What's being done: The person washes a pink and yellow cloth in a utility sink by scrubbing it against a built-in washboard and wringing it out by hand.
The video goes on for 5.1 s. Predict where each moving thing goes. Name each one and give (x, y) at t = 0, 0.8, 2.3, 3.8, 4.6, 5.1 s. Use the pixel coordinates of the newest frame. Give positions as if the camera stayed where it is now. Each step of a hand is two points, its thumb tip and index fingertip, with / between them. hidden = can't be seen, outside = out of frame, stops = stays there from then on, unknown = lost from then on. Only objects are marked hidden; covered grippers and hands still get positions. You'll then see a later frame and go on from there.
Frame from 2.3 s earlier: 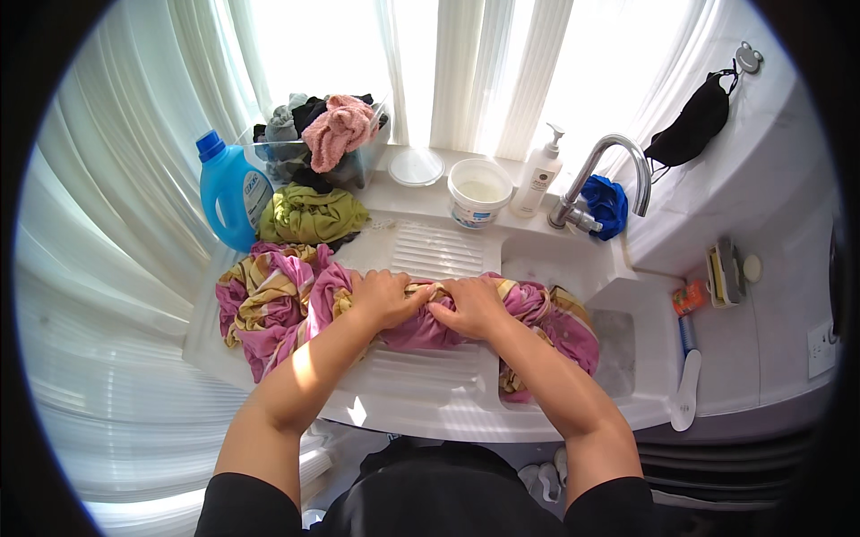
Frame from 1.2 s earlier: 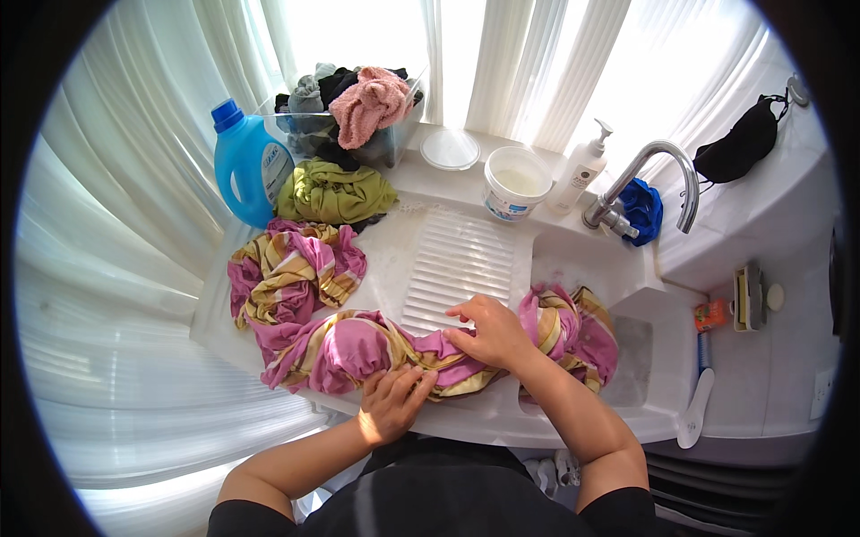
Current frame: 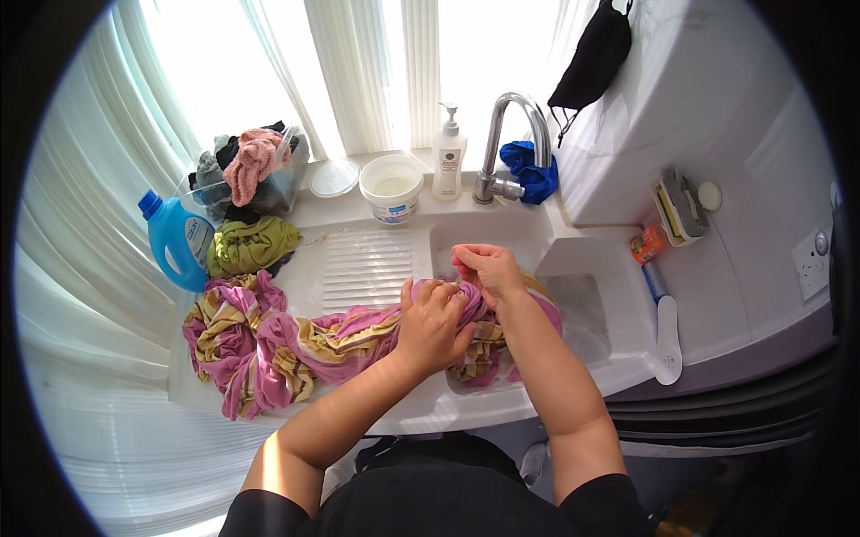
pink and yellow striped cloth: (370, 333) (389, 327) (345, 298) (344, 340) (342, 296) (354, 300)
left hand: (470, 326)/(465, 302) (510, 331)/(507, 294) (338, 270)/(335, 275) (355, 315)/(348, 322) (358, 263)/(340, 255) (350, 252)/(344, 255)
right hand: (456, 248)/(453, 248) (529, 286)/(534, 282) (357, 282)/(370, 265) (362, 330)/(366, 310) (353, 307)/(365, 272) (369, 248)/(383, 228)

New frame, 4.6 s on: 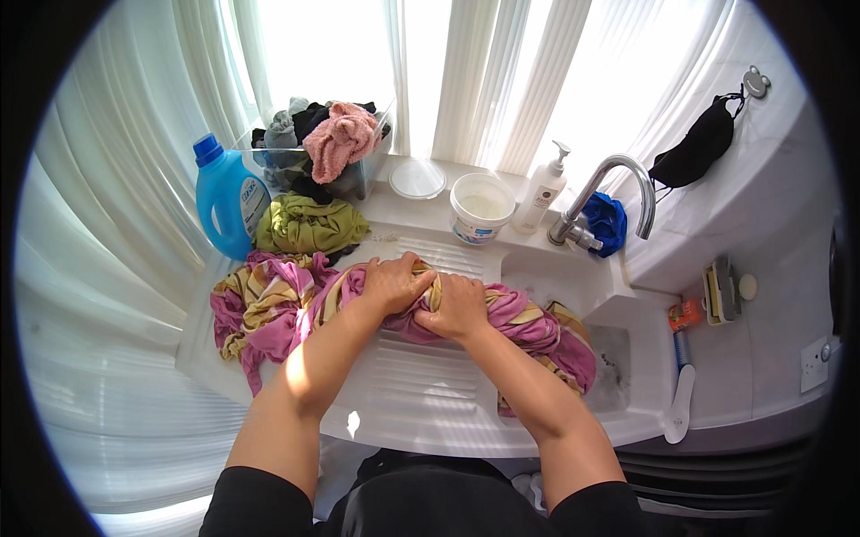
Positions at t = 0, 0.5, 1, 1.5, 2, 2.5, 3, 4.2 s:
pink and yellow striped cloth: (407, 306) (414, 312) (408, 316) (410, 335) (411, 380) (413, 354) (405, 346) (405, 340)
left hand: (432, 277)/(412, 264) (421, 263)/(412, 263) (433, 289)/(428, 287) (439, 313)/(425, 313) (435, 419)/(423, 383) (425, 355)/(403, 351) (432, 319)/(400, 325) (432, 317)/(413, 303)
right hand: (418, 320)/(437, 287) (444, 265)/(462, 248) (431, 310)/(443, 290) (447, 309)/(451, 290) (437, 413)/(452, 366) (439, 381)/(459, 337) (425, 352)/(436, 312) (429, 332)/(436, 308)

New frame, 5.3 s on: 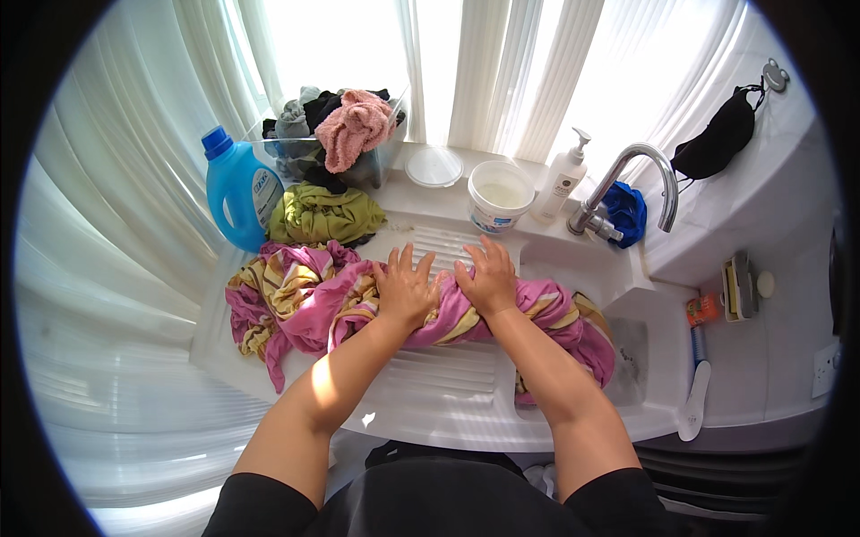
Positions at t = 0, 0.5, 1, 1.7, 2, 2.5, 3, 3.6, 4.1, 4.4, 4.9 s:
pink and yellow striped cloth: (419, 309) (425, 308) (431, 342) (436, 323) (424, 334) (426, 288) (417, 301) (416, 298) (425, 333) (420, 309) (423, 299)
left hand: (435, 270)/(425, 253) (459, 276)/(446, 271) (455, 333)/(445, 330) (454, 301)/(443, 306) (424, 290)/(402, 259) (431, 252)/(418, 263) (422, 254)/(407, 256) (418, 252)/(410, 267) (447, 326)/(426, 311) (436, 278)/(425, 284) (434, 248)/(420, 250)
right hand: (459, 264)/(468, 254) (458, 291)/(471, 289) (449, 351)/(464, 329) (460, 300)/(463, 298) (449, 362)/(462, 321) (449, 260)/(458, 262) (432, 292)/(443, 281) (431, 276)/(442, 271) (433, 345)/(446, 320) (430, 313)/(443, 291) (435, 279)/(454, 245)

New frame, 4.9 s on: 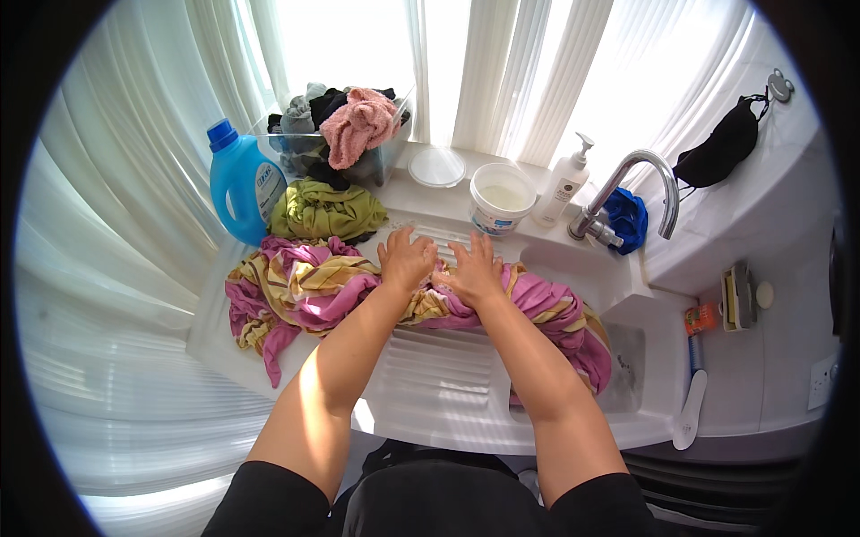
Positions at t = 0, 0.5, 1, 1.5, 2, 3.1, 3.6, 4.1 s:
pink and yellow striped cloth: (422, 298) (427, 326) (433, 347) (429, 326) (436, 338) (439, 307) (471, 318) (476, 315)
left hand: (434, 247)/(420, 248) (441, 295)/(428, 293) (465, 379)/(446, 342) (447, 278)/(442, 297) (444, 373)/(459, 338) (446, 307)/(441, 278) (515, 316)/(525, 293) (545, 364)/(560, 347)
right hand: (435, 278)/(455, 244) (443, 322)/(461, 315) (446, 371)/(458, 338) (436, 301)/(453, 306) (486, 360)/(478, 339) (448, 326)/(454, 323) (550, 334)/(545, 334) (597, 333)/(594, 334)

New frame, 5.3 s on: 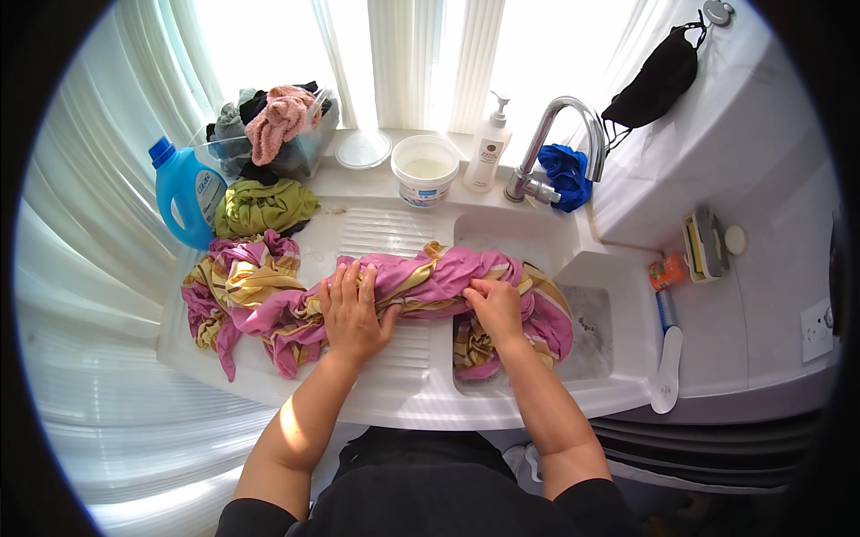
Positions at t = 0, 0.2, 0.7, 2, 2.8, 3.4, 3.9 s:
pink and yellow striped cloth: (383, 287) (377, 286) (368, 290) (407, 283) (407, 284) (399, 284) (395, 288)
left hand: (392, 307)/(371, 266) (391, 308)/(369, 266) (394, 306)/(374, 269) (466, 290)/(469, 263) (453, 308)/(462, 276) (446, 313)/(462, 280) (447, 315)/(462, 282)
right hand: (468, 289)/(471, 284) (459, 282)/(456, 280) (420, 286)/(427, 280) (590, 290)/(588, 290) (587, 316)/(581, 292) (603, 326)/(604, 315) (603, 310)/(601, 307)

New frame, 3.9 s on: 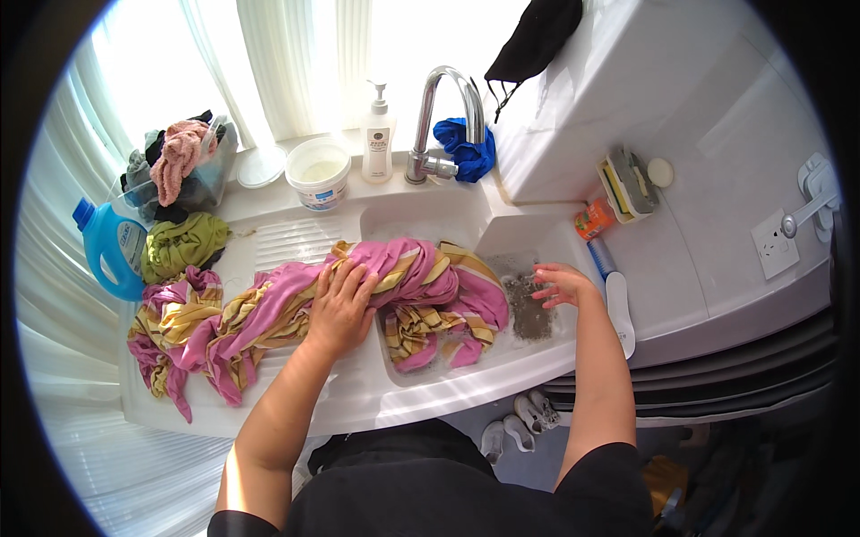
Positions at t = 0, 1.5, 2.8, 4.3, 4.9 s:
pink and yellow striped cloth: (312, 295) (319, 292) (308, 293) (277, 338) (289, 349)
left hand: (370, 311)/(375, 275) (384, 309)/(381, 274) (382, 301)/(382, 248) (321, 354)/(305, 337) (322, 376)/(308, 351)
right hand: (536, 273)/(535, 270) (585, 216)/(529, 221) (460, 290)/(463, 257) (321, 368)/(315, 322) (328, 376)/(321, 342)

